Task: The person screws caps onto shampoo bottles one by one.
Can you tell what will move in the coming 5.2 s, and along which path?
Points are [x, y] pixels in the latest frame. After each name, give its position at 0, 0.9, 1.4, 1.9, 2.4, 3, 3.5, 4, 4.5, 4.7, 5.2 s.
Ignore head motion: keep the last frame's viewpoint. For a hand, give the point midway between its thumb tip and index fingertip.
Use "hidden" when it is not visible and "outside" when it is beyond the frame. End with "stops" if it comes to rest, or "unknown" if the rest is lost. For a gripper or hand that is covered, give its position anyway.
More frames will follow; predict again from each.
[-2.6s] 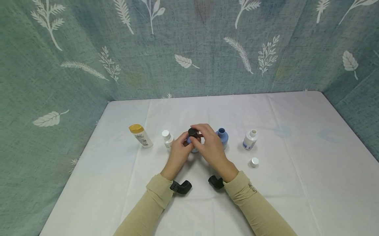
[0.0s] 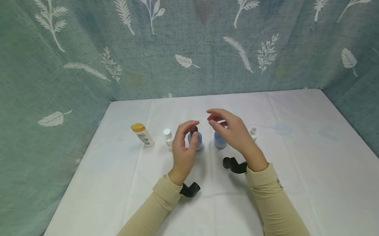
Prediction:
black bottle cap: [227, 163] [227, 163] [224, 162] [225, 163] [228, 129] [221, 128] stops
left hand: [190, 128] [209, 136] [215, 130] [215, 131] stops
right hand: [202, 116] [222, 153] [217, 162] [216, 161] [219, 127] [212, 127] stops

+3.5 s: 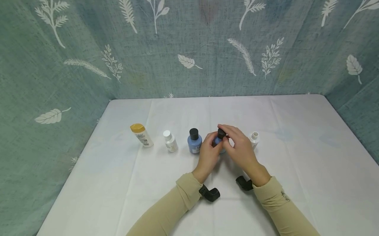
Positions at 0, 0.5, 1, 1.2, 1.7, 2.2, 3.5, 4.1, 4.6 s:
right hand: [215, 131] [213, 132] [214, 131] [214, 132] [213, 133] [214, 133] [214, 133] [214, 131] [223, 125]

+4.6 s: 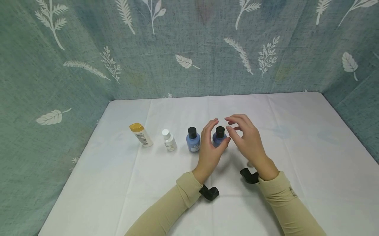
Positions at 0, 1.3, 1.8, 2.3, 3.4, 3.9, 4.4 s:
left hand: [216, 129] [224, 139] [212, 136] [214, 133] stops
right hand: [220, 123] [225, 129] [213, 130] stops

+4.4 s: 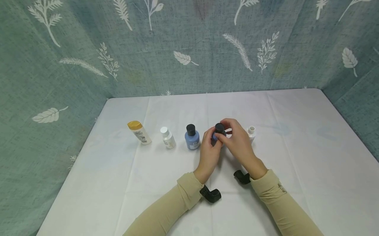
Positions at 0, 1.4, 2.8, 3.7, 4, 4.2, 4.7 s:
left hand: [214, 131] [213, 132] [212, 129] [232, 137] [234, 138] [237, 136] [245, 131]
right hand: [211, 128] [210, 129] [211, 124] [243, 118] [248, 143] [247, 151] [241, 160]

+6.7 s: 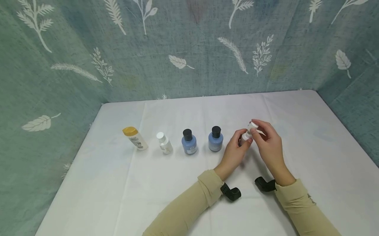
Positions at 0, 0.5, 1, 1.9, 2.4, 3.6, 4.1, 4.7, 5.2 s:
right hand: [244, 125] [242, 129] [240, 130] stops

